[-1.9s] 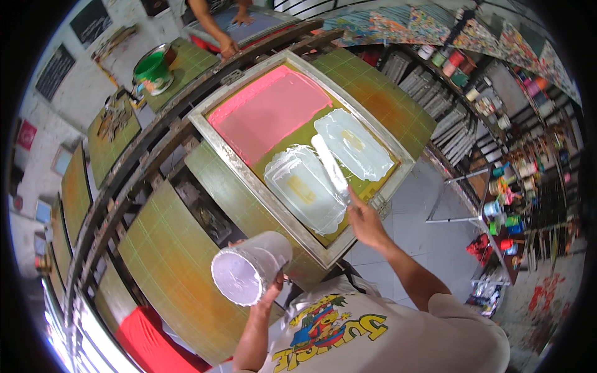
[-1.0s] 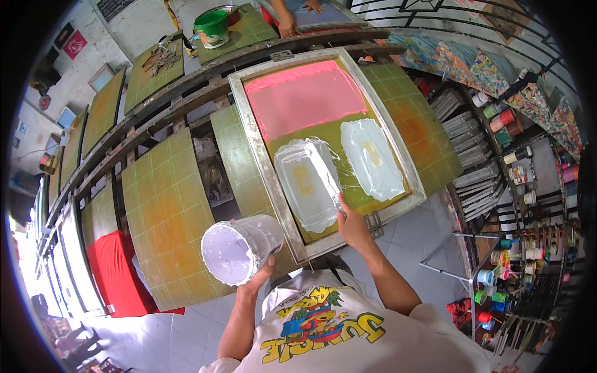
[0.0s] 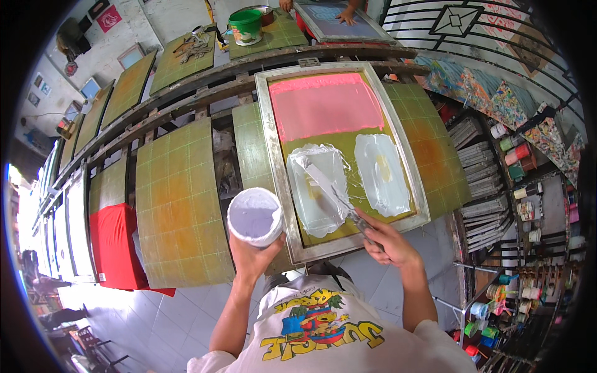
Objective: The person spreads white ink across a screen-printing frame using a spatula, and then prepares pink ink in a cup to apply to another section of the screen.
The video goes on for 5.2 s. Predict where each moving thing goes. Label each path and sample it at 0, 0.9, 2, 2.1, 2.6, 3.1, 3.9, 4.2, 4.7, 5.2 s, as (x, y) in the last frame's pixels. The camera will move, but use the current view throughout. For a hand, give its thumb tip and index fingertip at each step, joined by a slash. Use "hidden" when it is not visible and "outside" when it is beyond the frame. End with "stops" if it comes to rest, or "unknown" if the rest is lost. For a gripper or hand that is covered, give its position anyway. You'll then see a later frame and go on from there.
white ink cup: (255, 217) (272, 176) (237, 211) (235, 213) (238, 224) (264, 281) (333, 307) (357, 302) (363, 292) (351, 244)
long white-coated metal spatula: (336, 198) (360, 214) (337, 175) (330, 175) (325, 168) (326, 181) (322, 195) (320, 197) (353, 187) (384, 203)
left hand: (282, 237)/(263, 216) (292, 199)/(260, 169) (263, 232)/(245, 206) (261, 234)/(243, 208) (265, 244)/(245, 221) (294, 278)/(269, 274) (359, 293)/(332, 300) (380, 284)/(356, 294) (386, 273)/(360, 284) (371, 246)/(337, 253)
right hand: (367, 234)/(358, 211) (423, 248)/(410, 232) (338, 211)/(347, 192) (335, 211)/(342, 192) (351, 192)/(345, 175) (363, 185)/(346, 174) (349, 171)/(329, 176) (341, 164)/(324, 175) (369, 158)/(355, 167) (423, 182)/(402, 178)

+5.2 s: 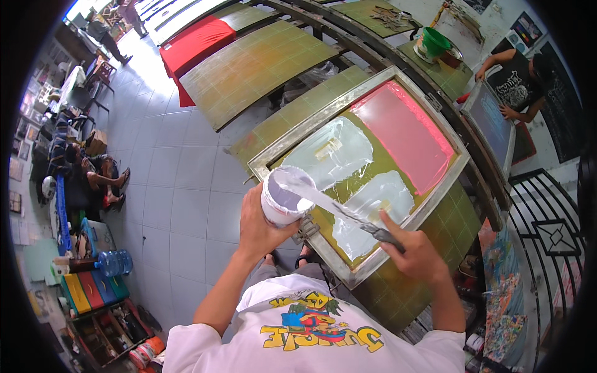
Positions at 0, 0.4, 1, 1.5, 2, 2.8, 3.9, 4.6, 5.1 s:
white ink cup: (287, 195) (271, 184) (252, 167) (252, 174) (248, 179) (256, 185) (311, 210) (292, 243) outside
long white-coated metal spatula: (343, 212) (321, 225) (361, 203) (380, 193) (355, 201) (392, 195) (391, 274) outside outside
left hand: (295, 220)/(271, 182) (283, 208)/(259, 171) (274, 193)/(251, 163) (275, 201)/(255, 174) (273, 206)/(248, 179) (279, 211)/(257, 184) (309, 233)/(293, 193) (282, 261)/(302, 220) (206, 357)/outside
right hand: (386, 246)/(379, 217) (378, 270)/(361, 247) (395, 260)/(399, 243) (379, 228)/(389, 215) (367, 238)/(376, 222) (394, 228)/(401, 215) (388, 283)/(396, 263) outside outside

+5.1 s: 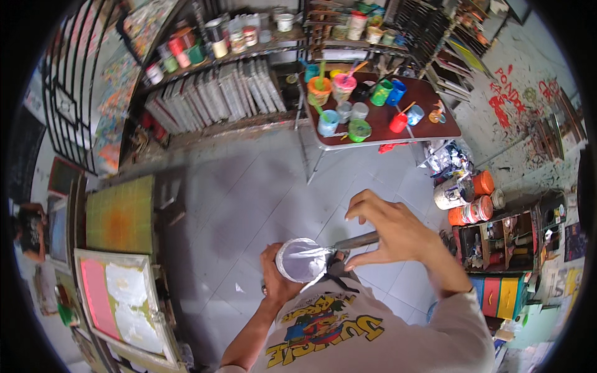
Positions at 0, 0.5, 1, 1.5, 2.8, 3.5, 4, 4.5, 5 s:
white ink cup: (301, 260) (395, 160) (389, 117) (384, 114) (384, 116) (384, 116) (384, 116) (384, 116) hidden
long white-coated metal spatula: (331, 248) (412, 130) (397, 94) (393, 93) (394, 94) (394, 94) (394, 94) (394, 94) hidden
pink ink cup: (343, 88) (343, 88) (343, 88) (343, 88) (339, 89) (359, 66) (390, 105) (410, 215) (356, 303)
purple-handled pink ink spatula: hidden (347, 73) (347, 73) (347, 73) (349, 73) (366, 48) (395, 73) (417, 180) (360, 295)
left hand: (311, 269)/(284, 245) (403, 175)/(377, 161) (391, 130)/(375, 119) (389, 129)/(369, 117) (348, 99)/(327, 92) (366, 66)/(350, 64) (393, 111)/(368, 118) (399, 203)/(383, 230) (354, 285)/(334, 318)
right hand: (357, 256)/(358, 217) (434, 230)/(432, 233) (416, 236)/(423, 239) (438, 204)/(442, 201) (436, 181)/(436, 187) (422, 160)/(423, 167) (404, 171)/(408, 177) (384, 160)/(377, 153) (335, 260)/(327, 264)

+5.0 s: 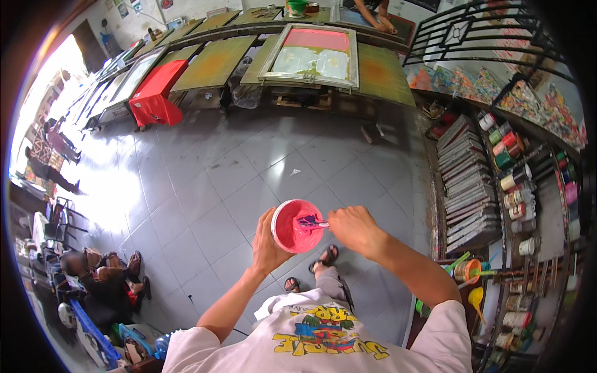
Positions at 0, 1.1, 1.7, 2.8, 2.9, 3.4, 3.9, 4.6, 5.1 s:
pink ink cup: (298, 227) (275, 55) (277, 35) (293, 32) (293, 33) (294, 32) (287, 33) (287, 38) (288, 42)
purple-handled pink ink spatula: (315, 224) (303, 49) (306, 26) (329, 37) (329, 33) (321, 30) (344, 44) (346, 38) (350, 35)
left hand: (303, 244)/(282, 209) (286, 73)/(265, 60) (286, 50)/(270, 40) (301, 47)/(286, 38) (300, 49)/(285, 39) (302, 47)/(287, 38) (294, 47)/(282, 40) (292, 53)/(283, 46) (294, 57)/(283, 50)
right hand: (340, 229)/(339, 221) (340, 62)/(330, 54) (333, 28)/(329, 23) (349, 43)/(350, 49) (349, 38)/(349, 45) (340, 50)/(338, 43) (355, 56)/(359, 59) (356, 46)/(357, 49) (365, 34)/(366, 37)

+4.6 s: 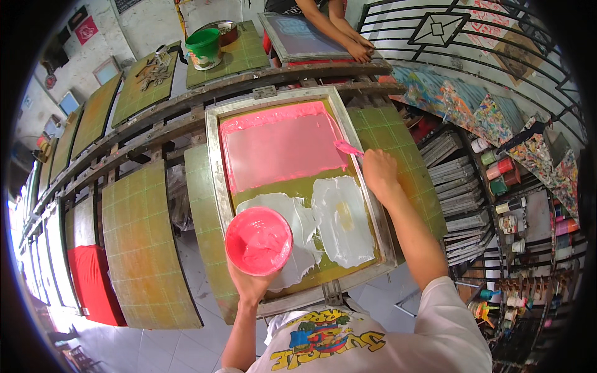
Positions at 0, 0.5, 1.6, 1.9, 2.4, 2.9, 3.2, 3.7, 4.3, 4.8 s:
pink ink cup: (258, 242) (268, 251) (268, 263) (265, 263) (252, 237) (248, 149) (245, 146) (235, 154) (251, 192) (256, 209)
purple-handled pink ink spatula: (351, 149) (340, 115) (305, 108) (287, 113) (278, 111) (284, 101) (285, 139) (314, 137) (337, 115) (331, 115)
left hand: (283, 260)/(245, 231) (291, 269)/(251, 242) (293, 279)/(248, 255) (292, 279)/(245, 256) (280, 253)/(233, 230) (272, 167)/(240, 142) (266, 166)/(234, 144) (263, 172)/(223, 148) (278, 209)/(240, 182) (285, 231)/(242, 199)
right hand: (370, 159)/(369, 163) (366, 108)/(366, 109) (329, 99)/(325, 96) (312, 105)/(308, 101) (300, 116)/(297, 113) (330, 102)/(322, 89) (339, 138)/(331, 129) (371, 137)/(365, 129) (349, 131)/(353, 125) (340, 130)/(345, 127)

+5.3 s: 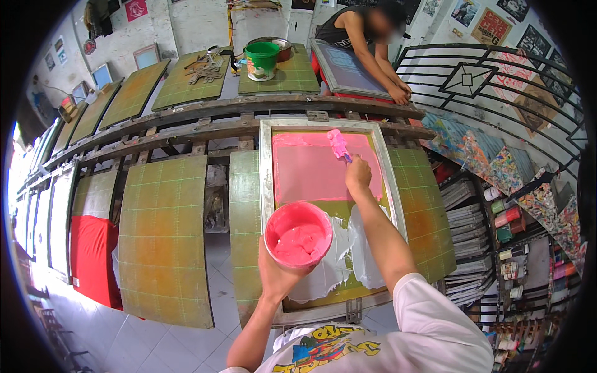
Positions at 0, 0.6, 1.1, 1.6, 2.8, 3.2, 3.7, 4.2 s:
pink ink cup: (298, 236) (282, 251) (278, 250) (283, 212) (302, 209) (299, 234) (301, 261) (287, 268)
purple-handled pink ink spatula: (340, 147) (306, 146) (296, 150) (322, 148) (380, 213) (350, 166) (322, 150) (296, 144)
left hand: (317, 257)/(284, 223) (306, 275)/(267, 240) (303, 273)/(263, 240) (307, 233)/(275, 205) (322, 230)/(287, 200) (323, 253)/(284, 227) (325, 278)/(286, 252) (312, 287)/(270, 259)
right hand: (349, 163)/(353, 159) (316, 162)/(320, 161) (307, 163)/(309, 164) (349, 175)/(350, 173) (403, 228)/(406, 221) (370, 183)/(373, 179) (331, 166)/(333, 162) (308, 158)/(309, 154)

